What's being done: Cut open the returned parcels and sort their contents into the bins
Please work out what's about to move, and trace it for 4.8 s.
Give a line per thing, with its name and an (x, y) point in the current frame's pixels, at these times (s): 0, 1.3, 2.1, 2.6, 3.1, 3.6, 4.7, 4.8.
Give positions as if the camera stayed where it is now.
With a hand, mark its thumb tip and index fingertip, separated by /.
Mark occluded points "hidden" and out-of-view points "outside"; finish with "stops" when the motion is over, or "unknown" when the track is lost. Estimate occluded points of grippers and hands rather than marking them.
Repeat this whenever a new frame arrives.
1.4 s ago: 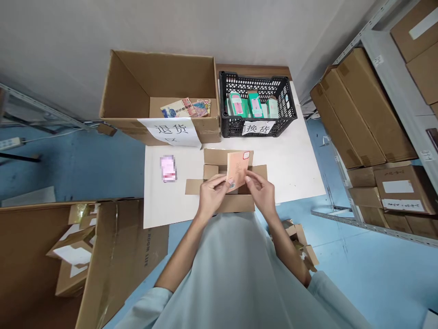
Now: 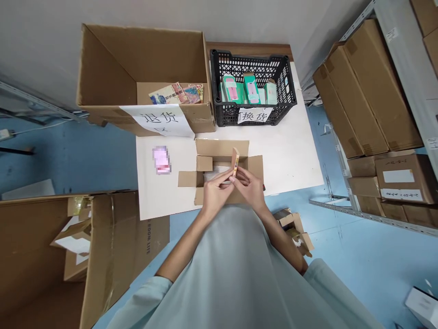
peach booklet with colorful cover: (235, 164) (234, 166) (235, 173) (229, 165) (237, 173) (234, 179) (231, 172) (231, 172)
left hand: (237, 180)/(236, 170) (234, 177)/(233, 171) (225, 178)/(221, 169) (227, 174)/(223, 165) (225, 177)/(221, 164) (220, 174)/(219, 177) (223, 164)/(216, 174) (225, 164)/(217, 173)
right hand: (230, 177)/(233, 166) (230, 177)/(230, 167) (243, 170)/(238, 167) (233, 173)/(234, 164) (247, 172)/(243, 168) (245, 173)/(241, 172) (241, 160)/(245, 172) (240, 160)/(244, 172)

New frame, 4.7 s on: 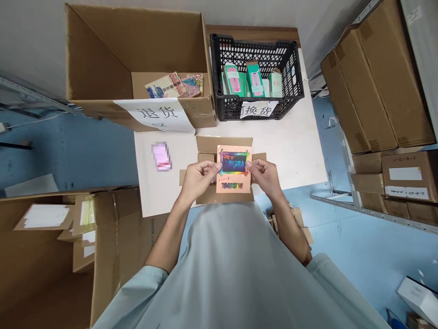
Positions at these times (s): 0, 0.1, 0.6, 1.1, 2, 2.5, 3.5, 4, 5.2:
peach booklet with colorful cover: (233, 169) (233, 170) (232, 165) (234, 161) (224, 168) (178, 87) (178, 87) (178, 87) hidden
small open cardboard box: (223, 171) (223, 171) (223, 171) (223, 171) (223, 171) (223, 171) (223, 171) (223, 171) (282, 174)
left hand: (227, 166)/(219, 175) (228, 166)/(219, 174) (225, 166)/(220, 163) (238, 171)/(228, 155) (208, 178)/(209, 169) (121, 118)/(109, 101) (164, 159)/(163, 152) (185, 174)/(193, 173) (289, 186)/(281, 162)
right hand: (246, 161)/(249, 173) (245, 162)/(248, 172) (244, 167)/(243, 164) (234, 172)/(234, 158) (221, 179)/(222, 164) (178, 122)/(183, 115) (175, 168)/(184, 168) (268, 174)/(279, 177) (334, 209)/(330, 196)

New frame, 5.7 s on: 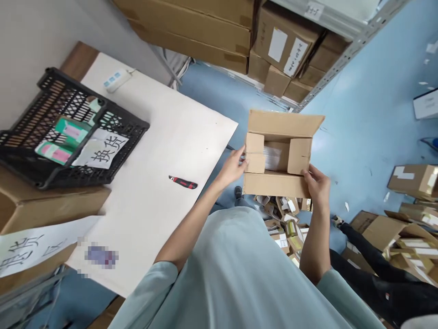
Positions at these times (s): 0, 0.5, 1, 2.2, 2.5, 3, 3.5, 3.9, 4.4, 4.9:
small open cardboard box: (278, 155) (277, 169) (277, 169) hidden hidden hidden hidden hidden hidden hidden
flat taped parcel with white label: outside outside outside outside outside outside outside outside (74, 319) (130, 253)
left hand: (248, 161)/(248, 144) (256, 171)/(261, 164) (214, 181)/(217, 173) outside outside unknown
right hand: (304, 170)/(305, 164) (312, 173)/(312, 170) (269, 162)/(270, 156) outside outside outside outside outside outside (93, 260)/(95, 254)

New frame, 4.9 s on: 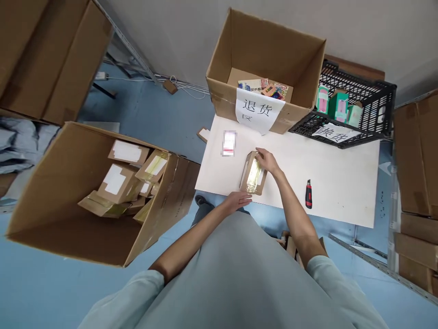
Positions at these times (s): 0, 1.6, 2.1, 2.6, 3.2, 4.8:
larger taped parcel with white label: (117, 183) (105, 184) outside (232, 147) (284, 174) (277, 178)
parcel with yellow tape across label: (154, 166) (154, 166) (154, 166) (154, 166) (154, 166) (130, 180)
left hand: (250, 192)/(248, 193) (102, 201)/(104, 201) outside/(14, 203) (214, 192)/(222, 178) (275, 195)/(273, 191) (114, 182)/(118, 178)

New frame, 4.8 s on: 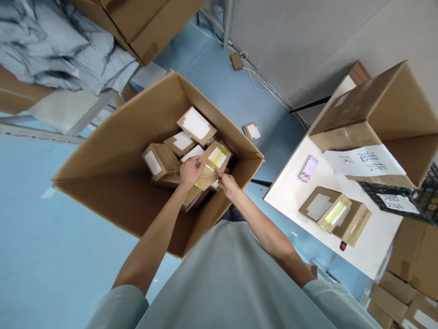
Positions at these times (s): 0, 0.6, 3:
larger taped parcel with white label: (355, 222) (355, 222) (417, 234)
parcel with yellow tape across label: (214, 164) (309, 191) (356, 196)
left hand: (203, 162)/(203, 157) (309, 202)/(300, 183) (360, 210)/(339, 207)
right hand: (215, 170)/(215, 173) (342, 231)/(326, 198) (400, 221)/(402, 213)

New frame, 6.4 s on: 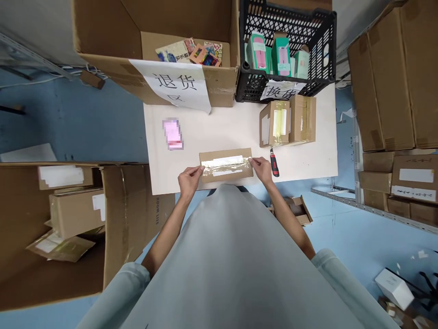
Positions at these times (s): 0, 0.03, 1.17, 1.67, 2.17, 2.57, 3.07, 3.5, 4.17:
parcel with yellow tape across label: (226, 165) (226, 166) (226, 164) (226, 164) (223, 160) (223, 160) (221, 165) (221, 167) (239, 166)
left hand: (203, 167)/(203, 168) (203, 167)/(203, 168) (207, 180)/(207, 170) (204, 167)/(204, 167) (199, 172)/(202, 170) (205, 181)/(206, 175) (197, 168)/(197, 167) (199, 169)/(199, 169) (234, 177)/(235, 168)
right hand: (248, 157)/(248, 161) (248, 157)/(247, 161) (246, 176)/(243, 166) (245, 163)/(244, 167) unknown

